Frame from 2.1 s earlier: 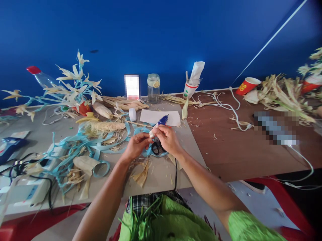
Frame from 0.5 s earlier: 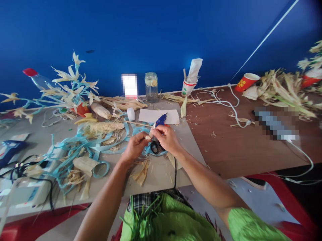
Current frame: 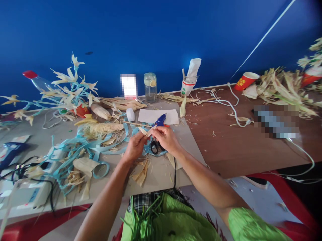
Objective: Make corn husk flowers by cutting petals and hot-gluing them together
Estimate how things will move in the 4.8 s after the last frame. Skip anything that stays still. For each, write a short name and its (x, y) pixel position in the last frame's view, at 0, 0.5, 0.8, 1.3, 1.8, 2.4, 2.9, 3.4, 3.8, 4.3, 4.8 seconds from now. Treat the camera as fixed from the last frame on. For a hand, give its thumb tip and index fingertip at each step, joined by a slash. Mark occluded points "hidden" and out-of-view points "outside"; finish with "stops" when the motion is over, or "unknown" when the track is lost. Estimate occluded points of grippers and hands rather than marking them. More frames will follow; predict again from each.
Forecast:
small corn husk flower in progress: (144, 132) (149, 137) (151, 137) (146, 134) (139, 131) (135, 127) (147, 131) (148, 131) (146, 131) (144, 134) (141, 130)
left hand: (147, 136)/(148, 141) (150, 139)/(152, 140) (148, 140)/(150, 142) (148, 137)/(145, 140) (145, 135)/(143, 138) (140, 131)/(143, 135) (147, 137)/(150, 140) (150, 137)/(145, 134) (148, 135)/(145, 136) (148, 136)/(145, 137) (143, 133)/(142, 135)
right hand: (151, 130)/(152, 137) (151, 129)/(154, 138) (150, 130)/(151, 138) (152, 129)/(150, 131) (148, 136)/(146, 136) (150, 133)/(146, 135) (148, 132)/(149, 135) (149, 131)/(151, 135) (147, 134)/(148, 136) (150, 131)/(151, 135) (166, 120)/(168, 124)

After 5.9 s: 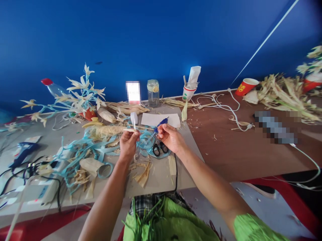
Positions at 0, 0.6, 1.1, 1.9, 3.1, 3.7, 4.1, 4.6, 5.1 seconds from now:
small corn husk flower in progress: (133, 129) (119, 123) stops
white spool base with husk flowers: (134, 118) (134, 118) (134, 118) (134, 118) (132, 116) (141, 113) (148, 110) (151, 110) (151, 111)
left hand: (139, 132)/(136, 132) (126, 129)/(123, 130) (126, 128)/(123, 129) (130, 129)/(128, 129) (125, 128)/(125, 130) stops
right hand: (163, 125)/(162, 129) (153, 128)/(153, 127) (143, 128)/(137, 127) (145, 147)/(143, 146) (128, 119)/(135, 109) (145, 113)/(143, 110) (152, 109)/(153, 106) (156, 107)/(156, 106) unknown

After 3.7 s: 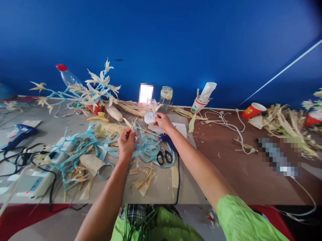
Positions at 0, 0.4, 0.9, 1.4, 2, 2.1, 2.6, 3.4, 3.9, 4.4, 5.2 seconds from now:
small corn husk flower in progress: (131, 125) (131, 125) (133, 125) (131, 125) (130, 125) (132, 125) (131, 125) (125, 126) (135, 129) (138, 132) (121, 128)
white spool base with husk flowers: (150, 117) (158, 115) (160, 116) stops
left hand: (134, 131)/(133, 132) (136, 131)/(135, 132) (136, 131)/(135, 133) (135, 130)/(135, 132) (136, 131)/(135, 132) (136, 131)/(135, 132) (135, 130)/(135, 132) (130, 129)/(133, 131) (137, 134)/(139, 139) (139, 136)/(141, 141) (127, 132)/(131, 137)
right hand: (154, 117)/(152, 114) (161, 114)/(162, 112) (165, 113)/(164, 112) unknown

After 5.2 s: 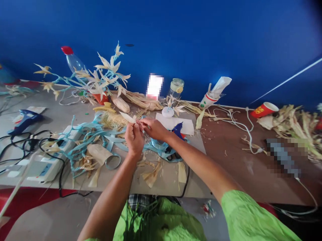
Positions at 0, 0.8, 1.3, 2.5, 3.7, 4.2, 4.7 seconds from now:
small corn husk flower in progress: (131, 119) (149, 119) (149, 120) (154, 123) (145, 119) (140, 119) (156, 124)
flat corn husk strip: (182, 173) (181, 178) (164, 141) (163, 139) (168, 139) stops
left hand: (138, 124)/(141, 129) (150, 128)/(150, 129) (153, 127)/(154, 129) (162, 133)/(159, 134) (152, 124)/(150, 131) (149, 124)/(145, 130) (163, 136)/(159, 135)
right hand: (142, 126)/(138, 126) (177, 169)/(182, 170) (166, 138)/(168, 140) (162, 132)/(162, 136) (167, 131)/(166, 135) stops

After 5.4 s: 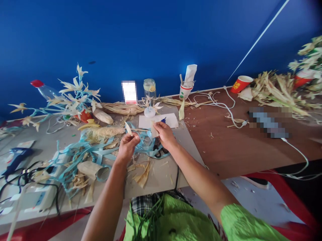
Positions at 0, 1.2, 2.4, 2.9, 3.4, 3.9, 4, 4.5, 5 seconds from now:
flat corn husk strip: (154, 129) (144, 141) (138, 136) (139, 133) (145, 130) (144, 136) (144, 138) (143, 139) (143, 142)
left hand: (139, 137)/(137, 139) (143, 137)/(142, 138) (136, 132)/(133, 136) (139, 133)/(137, 135) (139, 133)/(139, 135) (139, 134)/(141, 133) (143, 137)/(143, 137) stops
right hand: (152, 123)/(154, 128) (142, 135)/(144, 139) (145, 132)/(146, 131) (144, 133)/(146, 136) (150, 126)/(152, 131) (147, 130)/(150, 135) (144, 133)/(148, 138) (144, 135)/(146, 137) (142, 134)/(146, 138)

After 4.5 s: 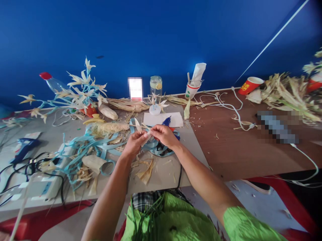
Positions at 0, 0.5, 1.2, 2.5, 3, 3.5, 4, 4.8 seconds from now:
small corn husk flower in progress: (138, 125) (137, 125) (137, 125) (122, 124) (126, 124) (131, 125) (139, 126) (144, 124)
flat corn husk strip: (148, 136) (148, 138) (149, 139) (135, 133) (139, 133) (144, 134) (150, 134) (149, 128)
left hand: (149, 134)/(148, 135) (148, 133)/(147, 134) (148, 134)/(147, 135) (134, 129)/(132, 132) (140, 128)/(136, 133) (145, 131)/(143, 133) (150, 134)/(149, 136) (144, 131)/(147, 132)
right hand: (149, 132)/(151, 134) (148, 131)/(151, 135) (148, 133)/(150, 136) (165, 116)/(165, 121) (148, 134)/(149, 135) (144, 137)/(147, 139) (150, 128)/(151, 131) (154, 126)/(157, 130)

